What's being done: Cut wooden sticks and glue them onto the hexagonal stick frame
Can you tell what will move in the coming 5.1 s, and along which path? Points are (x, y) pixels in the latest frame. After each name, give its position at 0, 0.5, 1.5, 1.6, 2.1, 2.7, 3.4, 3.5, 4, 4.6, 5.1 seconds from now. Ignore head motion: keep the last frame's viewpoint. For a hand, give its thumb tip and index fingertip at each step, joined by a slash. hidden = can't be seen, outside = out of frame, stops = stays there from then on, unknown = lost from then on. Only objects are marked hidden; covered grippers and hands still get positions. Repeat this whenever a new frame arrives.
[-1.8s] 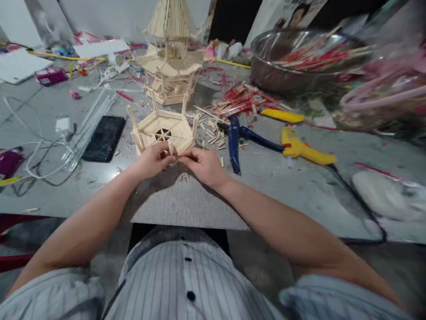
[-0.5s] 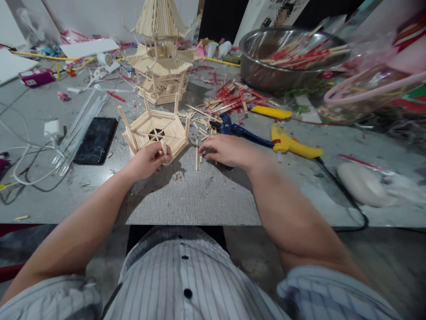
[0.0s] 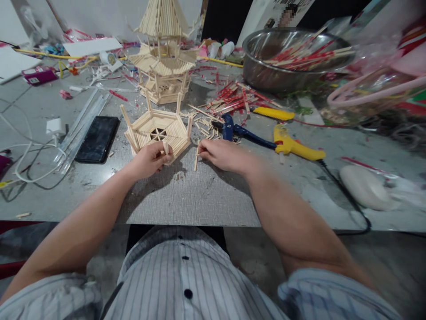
short wooden stick: (199, 145) (177, 154) (175, 155) (175, 154) (173, 155) stops
right hand: (201, 155)/(200, 157) (174, 157)/(177, 156) (174, 157)/(175, 156) (174, 157)/(175, 157) (175, 158)/(172, 158) (172, 157)/(174, 157) (172, 159)/(173, 157) stops

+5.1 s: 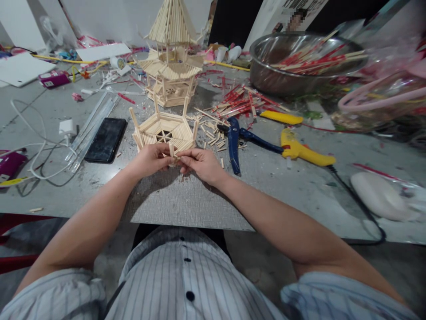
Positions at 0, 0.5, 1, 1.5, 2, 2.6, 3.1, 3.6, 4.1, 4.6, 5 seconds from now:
right hand: (177, 160)/(175, 158) (177, 159)/(178, 156) (178, 165)/(179, 157) (177, 164)/(178, 157) (177, 164)/(178, 157) (176, 162)/(178, 159) (180, 161)/(177, 161) (189, 166)/(189, 169) (188, 155)/(186, 158) (181, 161)/(180, 162) (181, 161)/(180, 162)

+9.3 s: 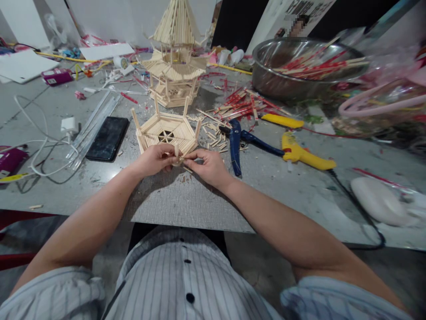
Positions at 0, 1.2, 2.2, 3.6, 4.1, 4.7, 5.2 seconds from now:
short wooden stick: (182, 158) (181, 159) (181, 158) (182, 158) (182, 159) (183, 157) (203, 142)
left hand: (178, 159)/(178, 161) (177, 161)/(178, 161) (177, 161)/(180, 159) (179, 161)/(177, 161) (179, 160)/(177, 162) (179, 160)/(178, 158) (172, 152)/(171, 154)
right hand: (183, 162)/(181, 163) (183, 161)/(181, 162) (184, 161)/(181, 162) (183, 161)/(181, 162) (183, 161)/(181, 162) (186, 158)/(185, 160) (204, 143)/(206, 146)

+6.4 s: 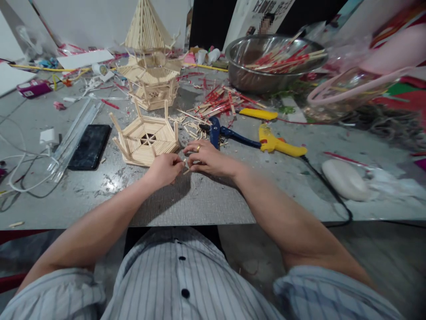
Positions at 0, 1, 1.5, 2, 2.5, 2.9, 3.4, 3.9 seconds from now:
long wooden stick: (188, 169) (190, 166) (191, 166) (190, 167) (190, 168) (189, 168) (190, 164) (191, 141)
left hand: (182, 165)/(180, 173) (188, 170)/(188, 174) (188, 170)/(189, 175) (187, 172)/(189, 176) (187, 171)/(190, 177) (189, 168)/(189, 177) (188, 169)/(185, 176) (183, 159)/(178, 167)
right hand: (189, 169)/(190, 169) (191, 165)/(191, 166) (191, 164)/(190, 165) (191, 165)/(189, 166) (191, 165)/(187, 169) (192, 165)/(186, 168) (189, 166)/(185, 162) (209, 132)/(206, 128)

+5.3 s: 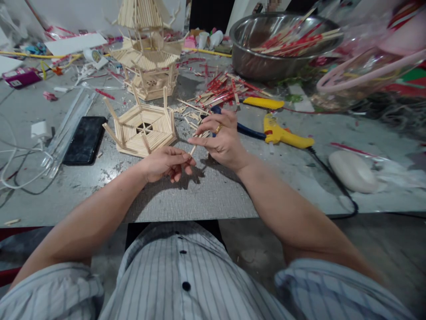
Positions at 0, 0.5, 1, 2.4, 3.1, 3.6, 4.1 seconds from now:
blue cutting pliers: (240, 128) (240, 128) (240, 128) (221, 123) (225, 92) (210, 115) (234, 100)
long wooden stick: (194, 149) (194, 150) (194, 151) (184, 110) (178, 103) (200, 120) hidden
left hand: (193, 157)/(193, 165) (193, 158)/(193, 167) (194, 159)/(194, 167) (180, 138)/(179, 149) (175, 136)/(175, 148) (186, 146)/(186, 154) unknown
right hand: (195, 141)/(187, 147) (195, 141)/(186, 142) (196, 141)/(187, 145) (208, 142)/(222, 135) (237, 109)/(219, 111) (221, 129)/(188, 128) (207, 138)/(205, 123)

